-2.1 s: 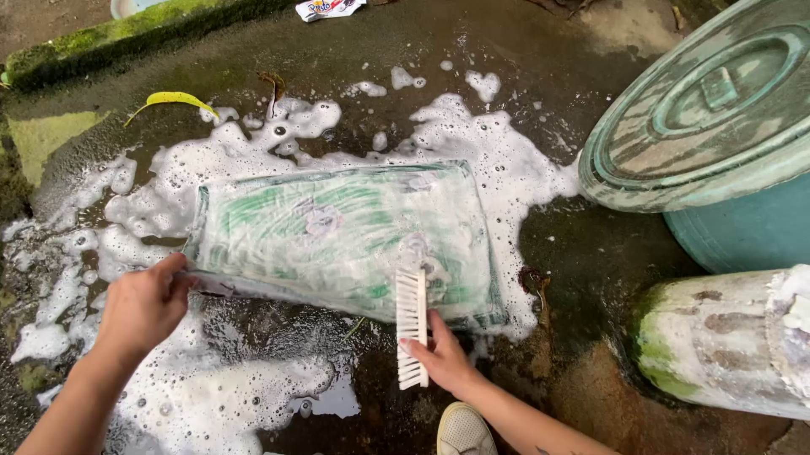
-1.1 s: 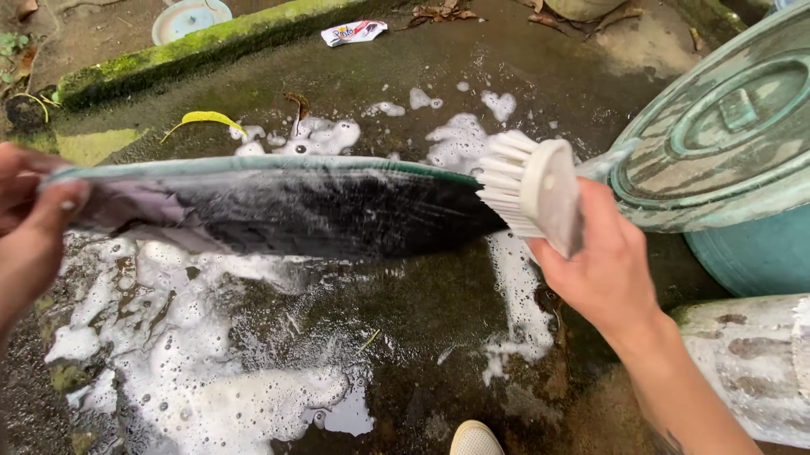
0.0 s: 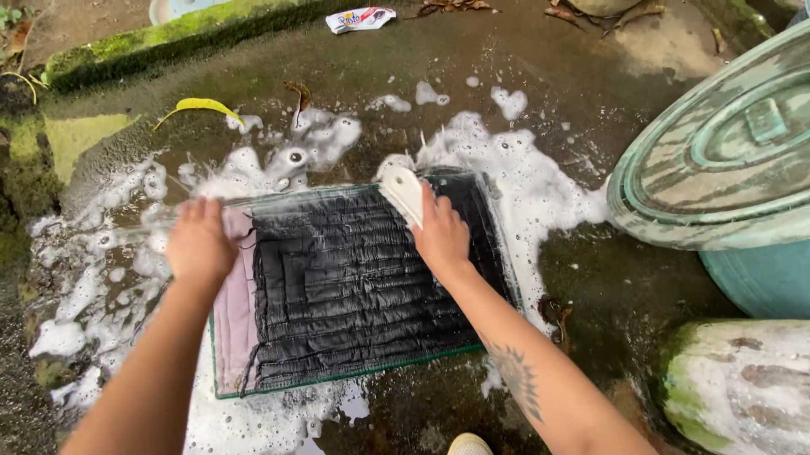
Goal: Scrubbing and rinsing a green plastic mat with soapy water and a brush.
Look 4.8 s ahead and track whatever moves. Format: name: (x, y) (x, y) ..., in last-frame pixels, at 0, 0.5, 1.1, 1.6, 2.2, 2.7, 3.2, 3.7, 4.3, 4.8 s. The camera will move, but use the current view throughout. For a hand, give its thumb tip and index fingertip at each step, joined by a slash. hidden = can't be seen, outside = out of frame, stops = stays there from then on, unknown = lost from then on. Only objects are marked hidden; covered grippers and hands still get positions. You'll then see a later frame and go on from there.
green-edged mat with black and pink side: (357, 284) (356, 260) stops
white scrub brush: (405, 197) (443, 233) (391, 220) (280, 242) (351, 212) (225, 218) (231, 302) (208, 212) (219, 290) (215, 212)
left hand: (239, 240)/(216, 205) (322, 340)/(262, 280) (322, 347)/(245, 295) (318, 346)/(244, 295) (311, 350)/(237, 301) (310, 352)/(230, 318) (287, 354)/(243, 342) (274, 367)/(246, 347) (270, 367)/(247, 351) (284, 365)/(253, 352)
right hand: (417, 229)/(427, 188) (435, 264)/(447, 224) (383, 241)/(404, 222) (304, 253)/(315, 236) (365, 241)/(353, 214) (252, 243)/(222, 223) (244, 294)/(226, 277) (235, 240)/(209, 226) (236, 296)/(213, 286) (235, 237)/(211, 220)

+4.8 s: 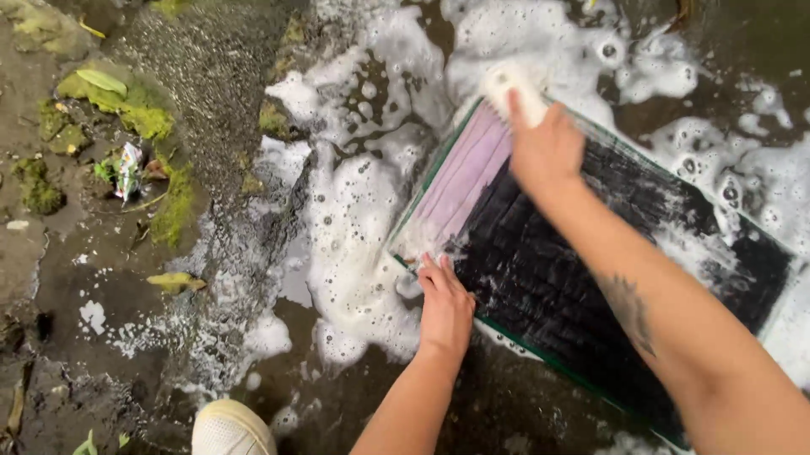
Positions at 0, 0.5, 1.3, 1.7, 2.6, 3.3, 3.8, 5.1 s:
white scrub brush: (521, 104) (461, 209) (552, 118) (571, 110) (599, 132) (607, 131) (528, 110) (536, 140)
left hand: (458, 298)/(441, 263) (467, 292)/(447, 256) (462, 296)/(451, 261) (542, 273)/(496, 177) (543, 227)/(484, 140) (541, 230)/(486, 145) (541, 242)/(485, 152) (432, 258)/(412, 243)
right hand: (514, 145)/(508, 109) (487, 204)/(463, 170) (557, 157)/(549, 110) (568, 141)/(574, 98) (592, 150)/(592, 119) (597, 163)/(598, 133) (534, 140)/(527, 108) (548, 181)/(523, 143)

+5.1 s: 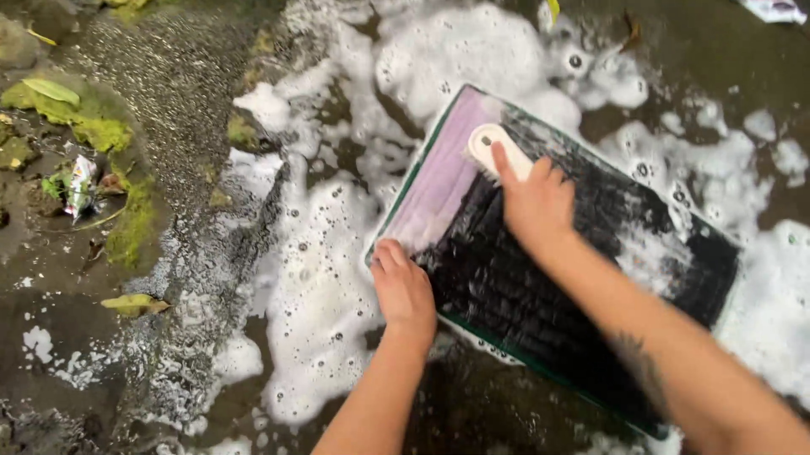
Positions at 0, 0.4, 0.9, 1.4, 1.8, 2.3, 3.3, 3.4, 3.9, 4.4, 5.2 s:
white scrub brush: (506, 157) (522, 125) (434, 237) (486, 127) (472, 188) (445, 204) (435, 239) (430, 294) (416, 265) (428, 293) (426, 282)
left hand: (407, 271)/(386, 255) (424, 285)/(388, 243) (430, 292)/(398, 252) (421, 292)/(389, 252) (412, 305)/(401, 279) (418, 307)/(399, 274) (431, 202)/(421, 197) (429, 199)/(427, 193) (424, 199)/(425, 205) (429, 198)/(417, 197) (415, 218)/(405, 201)
right hand: (518, 196)/(494, 160) (504, 157)/(519, 113) (453, 240)/(440, 200) (498, 162)/(486, 115) (471, 239)/(454, 208) (454, 254)/(426, 226) (460, 283)/(428, 254) (457, 300)/(428, 265) (450, 291)/(416, 258) (458, 333)/(418, 299) (455, 304)/(431, 265)

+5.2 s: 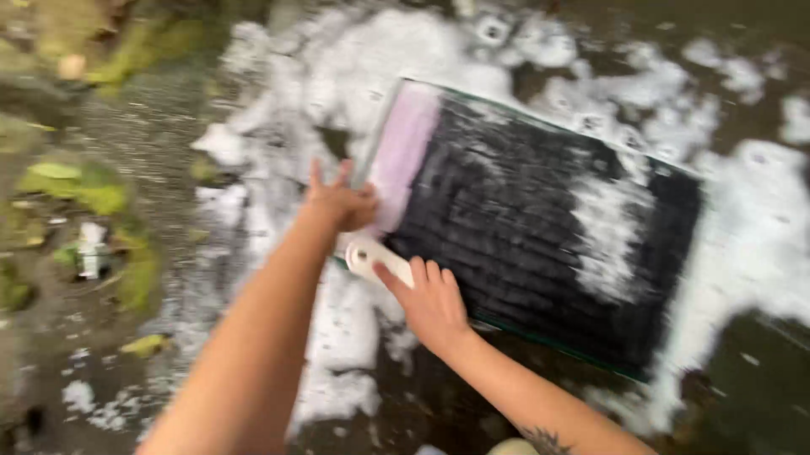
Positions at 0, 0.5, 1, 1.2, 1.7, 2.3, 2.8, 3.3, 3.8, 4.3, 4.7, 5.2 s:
white scrub brush: (385, 267) (427, 267) (514, 286) (580, 290) (434, 243) (653, 218) (693, 275) (675, 349) (682, 361) (683, 376) (714, 241) (715, 237)
left hand: (373, 213)/(366, 200) (390, 270)/(384, 189) (390, 273)/(383, 191) (392, 279)/(381, 194) (408, 278)/(366, 189) (415, 279)/(386, 185) (617, 345)/(630, 262) (629, 368)/(621, 279) (624, 376)/(618, 285) (623, 377)/(618, 285) (617, 377)/(610, 286) (623, 378)/(615, 286)
right hand: (418, 281)/(385, 250) (451, 289)/(439, 266) (522, 307)/(515, 297) (574, 329)/(589, 286) (447, 268)/(425, 240) (640, 247)/(665, 209) (668, 299)/(695, 273) (651, 365)/(679, 344) (663, 385)/(688, 357) (660, 396)/(686, 369) (682, 273)/(723, 247) (684, 260)/(722, 235)

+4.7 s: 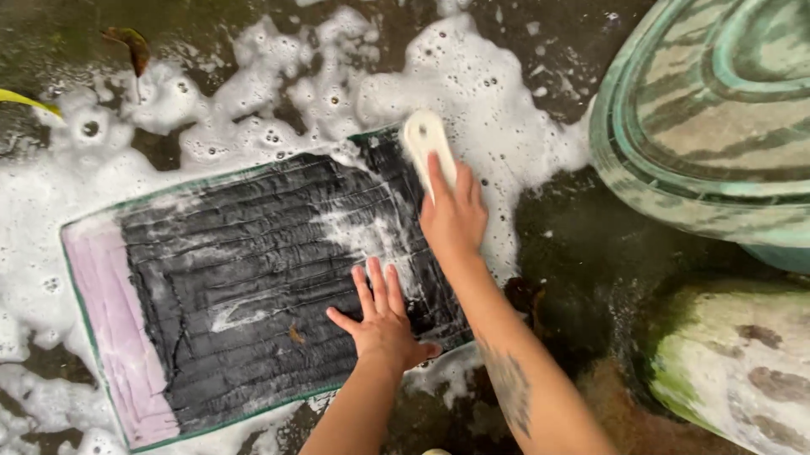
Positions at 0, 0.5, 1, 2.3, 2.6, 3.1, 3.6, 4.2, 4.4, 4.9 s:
white scrub brush: (433, 158) (434, 148) (416, 167) (224, 211) (397, 156) (164, 296) (315, 279) (314, 339) (234, 391) (457, 284)
left hand: (441, 358)/(387, 270) (446, 355)/(392, 267) (444, 354)/(390, 267) (226, 372)/(164, 276) (225, 381)/(158, 284) (214, 397)/(127, 324) (217, 414)/(138, 332) (198, 421)/(130, 328) (201, 415)/(131, 321) (204, 408)/(133, 315)
right hand: (435, 205)/(439, 161) (431, 189)/(436, 145) (412, 205)/(415, 163) (257, 241)/(228, 213) (409, 197)/(400, 150) (191, 327)/(161, 305) (348, 306)/(303, 285) (343, 371)/(310, 347) (277, 398)/(238, 389) (466, 322)/(453, 281)

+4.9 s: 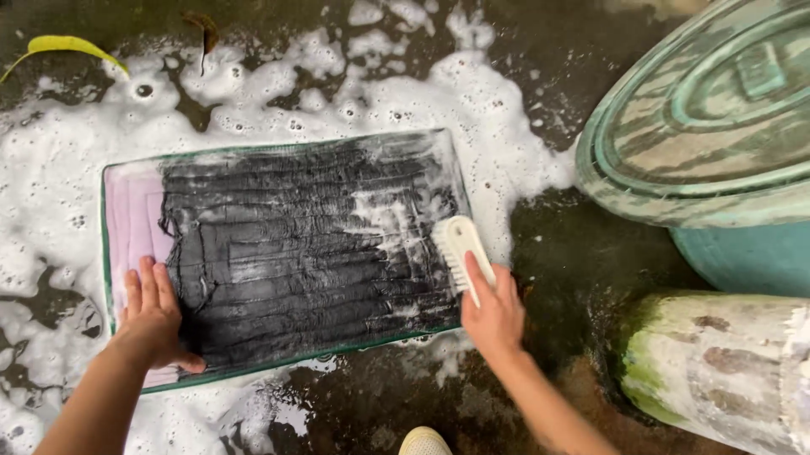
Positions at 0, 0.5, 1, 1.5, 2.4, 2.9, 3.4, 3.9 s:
white scrub brush: (466, 259) (399, 236) (348, 202) (541, 200) (440, 196) (198, 232) (205, 266) (221, 264)
left hand: (205, 367)/(157, 262) (212, 365)/(166, 259) (211, 371)/(169, 263) (216, 370)/(167, 263) (208, 376)/(166, 265) (211, 371)/(174, 260) (208, 380)/(160, 268) (214, 394)/(169, 288)
right hand: (470, 294)/(465, 253) (407, 275)/(404, 236) (347, 243)/(347, 201) (518, 242)/(536, 204) (435, 234)/(447, 194) (232, 264)/(196, 242) (241, 296)/(211, 267) (271, 323)/(266, 257)

